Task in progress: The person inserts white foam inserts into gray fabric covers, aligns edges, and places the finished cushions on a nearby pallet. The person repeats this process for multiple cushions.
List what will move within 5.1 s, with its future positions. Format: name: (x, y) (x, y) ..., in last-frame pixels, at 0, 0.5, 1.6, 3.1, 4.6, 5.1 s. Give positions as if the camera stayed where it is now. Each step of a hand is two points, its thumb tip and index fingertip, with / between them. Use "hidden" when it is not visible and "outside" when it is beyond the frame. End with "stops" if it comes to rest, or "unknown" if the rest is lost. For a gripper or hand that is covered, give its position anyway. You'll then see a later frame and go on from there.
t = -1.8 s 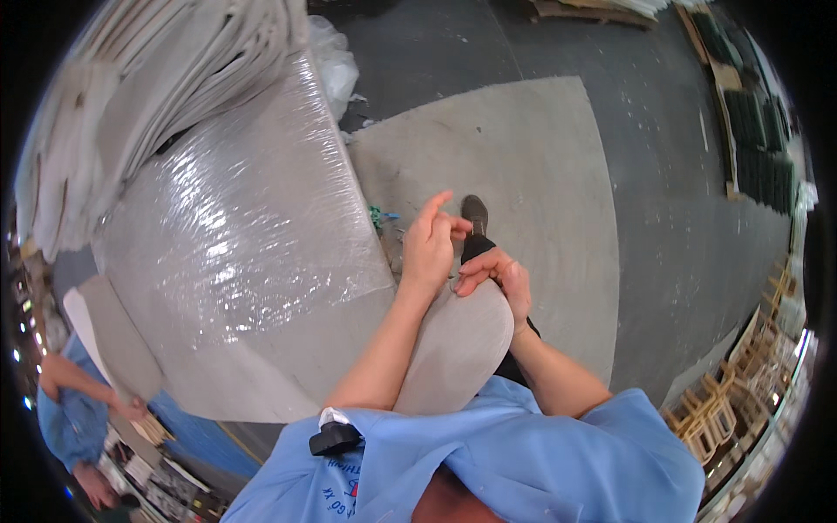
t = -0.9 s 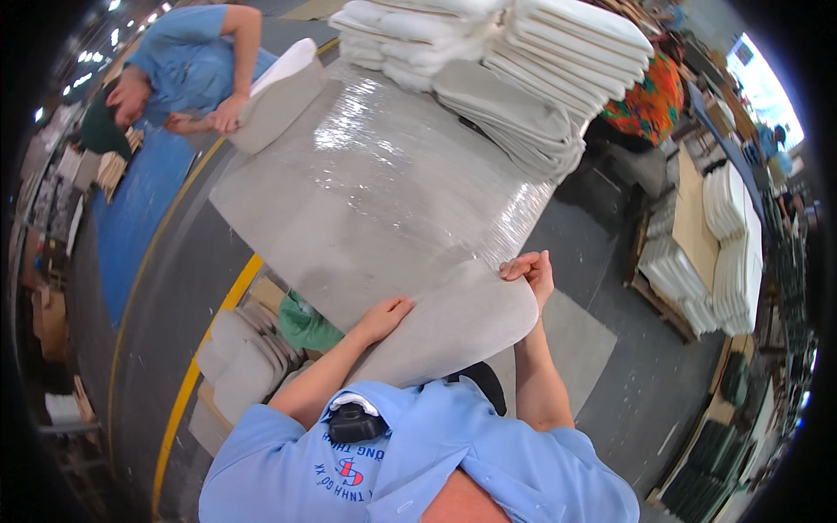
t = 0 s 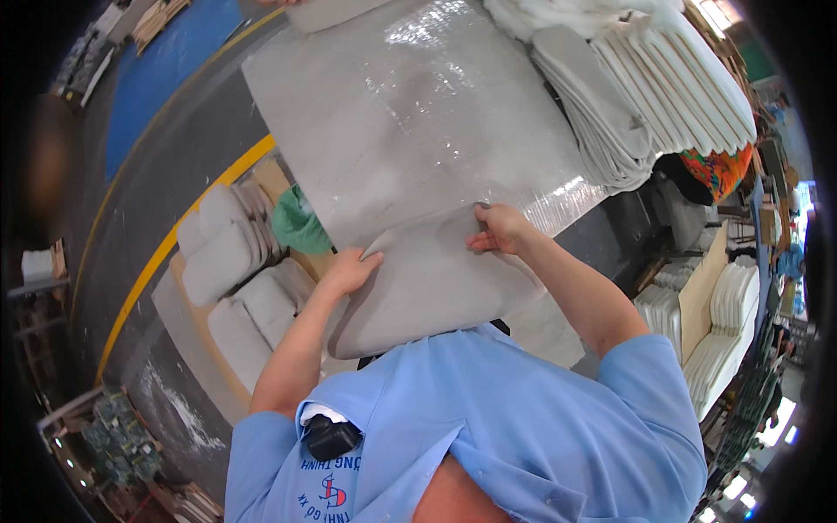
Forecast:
gray covered cushion: (434, 285) (435, 283) (493, 135) (434, 296) (438, 272) (434, 280)
left hand: (383, 252)/(368, 262) (377, 245)/(369, 263) (383, 282)/(380, 258) (388, 239)/(377, 249) (351, 269)/(341, 253) (375, 310)/(324, 295)
right hand: (474, 204)/(471, 215) (471, 205)/(471, 221) (533, 227)/(537, 177) (436, 215)/(442, 218) (470, 202)/(482, 181) (481, 258)/(517, 221)

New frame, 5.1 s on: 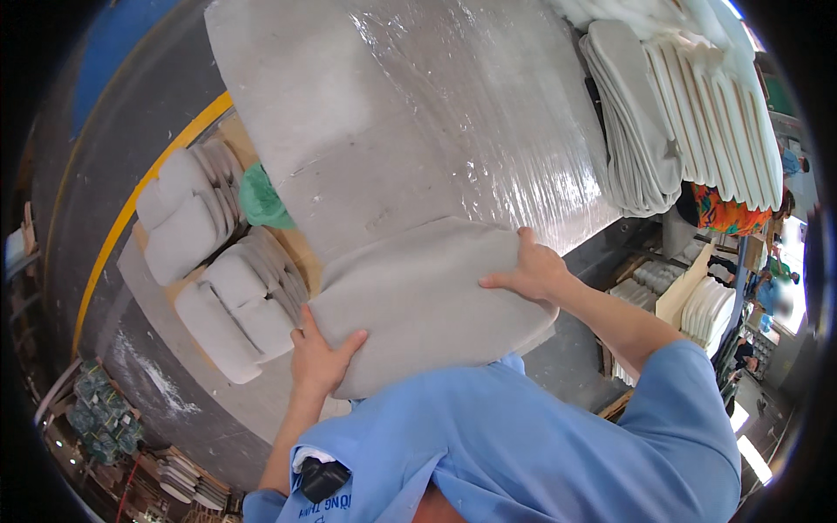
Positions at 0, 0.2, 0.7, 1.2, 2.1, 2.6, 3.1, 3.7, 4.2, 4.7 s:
gray covered cushion: (429, 303) (433, 307) (425, 294) (430, 304) (428, 299) (415, 292) (373, 289) (515, 213) (409, 307) (406, 313)
left hand: (362, 335)/(301, 309) (358, 318)/(301, 301) (336, 276)/(313, 278) (414, 345)/(413, 311) (287, 325)/(313, 311) (257, 308)/(303, 299) (242, 278)/(277, 274) (433, 206)/(426, 179) (421, 253)/(409, 245) (421, 263)/(410, 253)
right hand: (484, 283)/(525, 236) (480, 264)/(520, 235) (484, 222)/(507, 227) (458, 356)/(453, 320) (509, 239)/(502, 230) (567, 197)/(514, 205) (478, 301)/(459, 248) (532, 299)/(542, 264) (375, 380)/(375, 349) (470, 296)/(478, 270)

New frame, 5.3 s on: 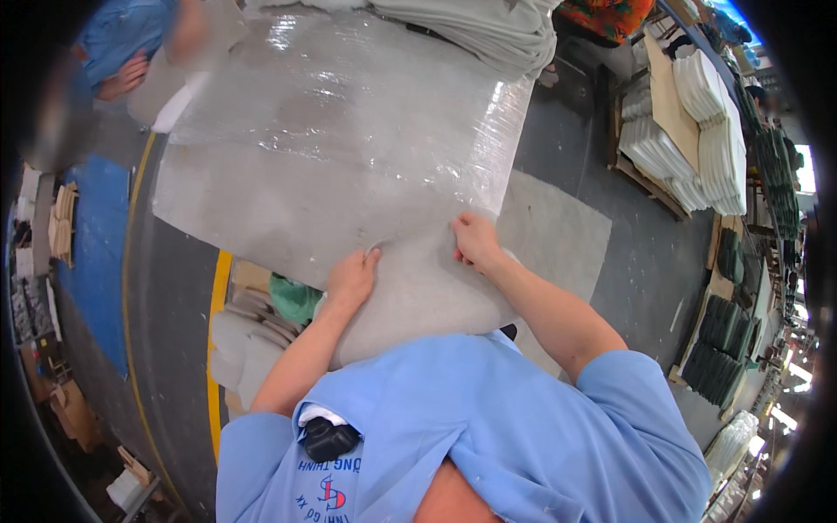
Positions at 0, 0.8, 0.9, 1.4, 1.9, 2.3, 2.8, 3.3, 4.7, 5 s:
gray covered cushion: (421, 294) (419, 295) (421, 295) (416, 288) (415, 283) (408, 274) (401, 224) (384, 223) (401, 205) (408, 202)
left hand: (379, 252)/(368, 264) (368, 261)/(349, 271) (366, 256)/(349, 268) (305, 315)/(329, 311) (287, 283)/(324, 290) (264, 276)/(304, 284) (302, 263)/(305, 250) (322, 305)/(298, 283) (421, 263)/(414, 241) (405, 254)/(376, 242)
right hand: (453, 220)/(450, 229) (448, 225)/(449, 229) (448, 224)/(448, 225) (521, 257)/(505, 265) (536, 218)/(505, 244) (526, 221)/(497, 234) (513, 174)/(491, 168) (493, 147)/(484, 131) (400, 102)/(416, 75) (396, 100)/(408, 74)

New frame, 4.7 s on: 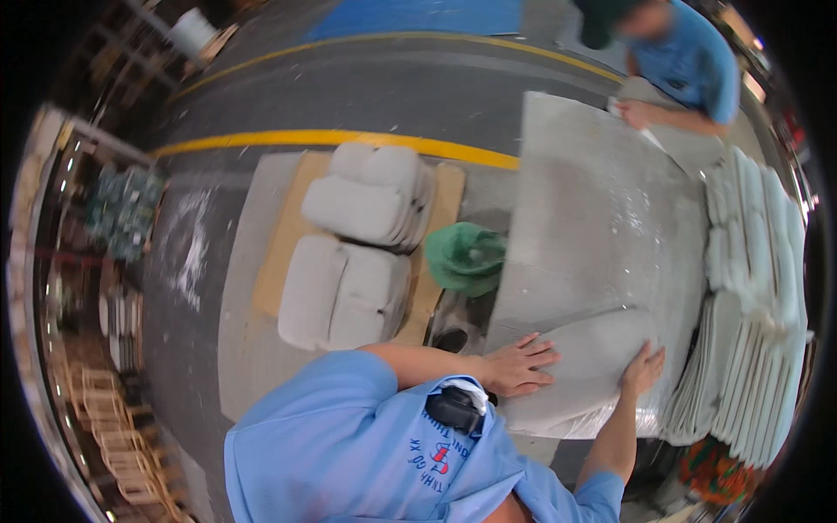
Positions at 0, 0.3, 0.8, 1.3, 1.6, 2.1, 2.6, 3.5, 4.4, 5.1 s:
gray covered cushion: (582, 366) (580, 368) (522, 398) (511, 409) (448, 396) (355, 314) (358, 300) (348, 306) (371, 311) (371, 311)
left hand: (536, 390)/(555, 381) (541, 375)/(550, 348) (481, 363)/(475, 348) (450, 379)/(448, 372) (386, 379)/(388, 372) (265, 416)/(268, 418) (282, 417)/(287, 416) (277, 436)/(282, 436) (306, 352)/(306, 352) (497, 449)/(500, 438)
right hand: (650, 341)/(668, 346) (652, 337)/(669, 339) (602, 410)/(612, 394) (578, 444)/(580, 421) (502, 422)/(509, 404) (369, 361)/(385, 353) (381, 355)/(400, 351) (360, 345)/(378, 328) (445, 416)/(459, 412) (509, 515)/(510, 512)

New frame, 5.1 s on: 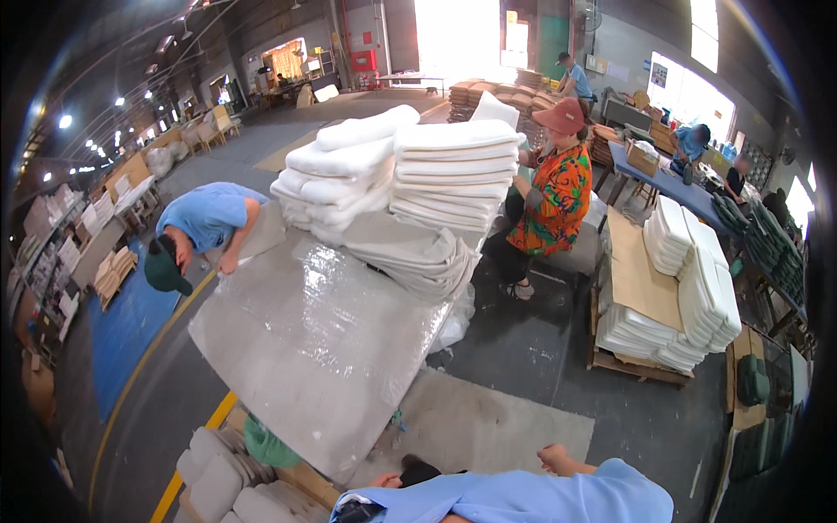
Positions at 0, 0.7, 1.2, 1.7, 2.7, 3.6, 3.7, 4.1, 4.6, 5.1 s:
white foam insert: (458, 135) (458, 135) (454, 129) (454, 131) (354, 396) (347, 393) (341, 383) (342, 384) (344, 390) (346, 390)
left hand: (404, 468)/(402, 463) (359, 349)/(359, 349) (392, 340)/(391, 344) (389, 320)/(390, 322) (294, 450)/(307, 449) (268, 422)/(284, 424) (263, 429)/(279, 427) (272, 415)/(273, 413) (348, 407)/(330, 393) (350, 406)/(337, 397)
right hand: (536, 453)/(539, 451) (521, 181)/(520, 186) (510, 120)/(513, 130) (512, 127)/(510, 128) (398, 352)/(397, 351) (379, 311)/(382, 324) (384, 301)/(382, 317) (389, 310)/(388, 326) (383, 320)/(387, 329) (337, 363)/(346, 370)

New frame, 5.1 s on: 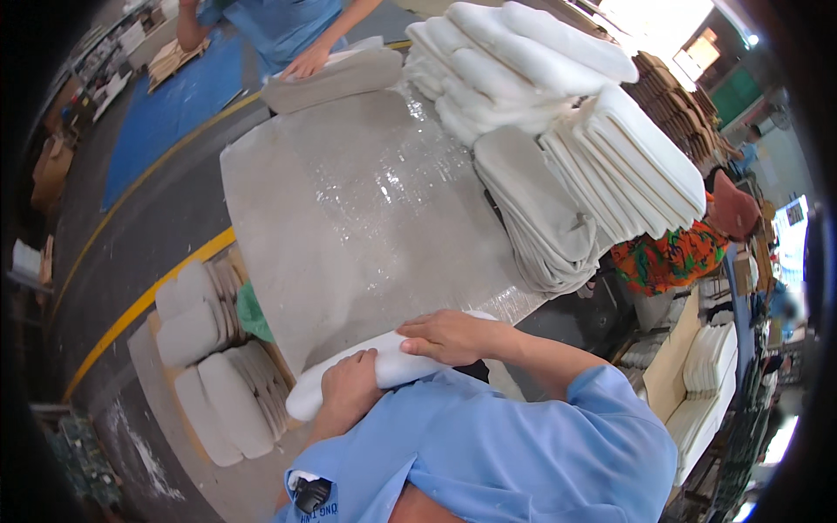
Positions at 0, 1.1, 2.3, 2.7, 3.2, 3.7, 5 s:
gray fabric cover: (534, 190) (539, 181) (428, 249) (418, 233) (421, 243) (439, 279) (419, 262)
left hand: (384, 382)/(371, 359) (381, 381)/(374, 346) (378, 401)/(369, 373) (345, 294)/(338, 283) (355, 293)/(345, 300) (409, 302)/(429, 282) (313, 343)/(345, 297)
right hand: (402, 346)/(401, 337) (515, 175)/(515, 166) (456, 192)/(448, 186) (488, 183)/(472, 182) (479, 230)/(468, 225) (488, 233)/(471, 226) (510, 226)/(505, 216)

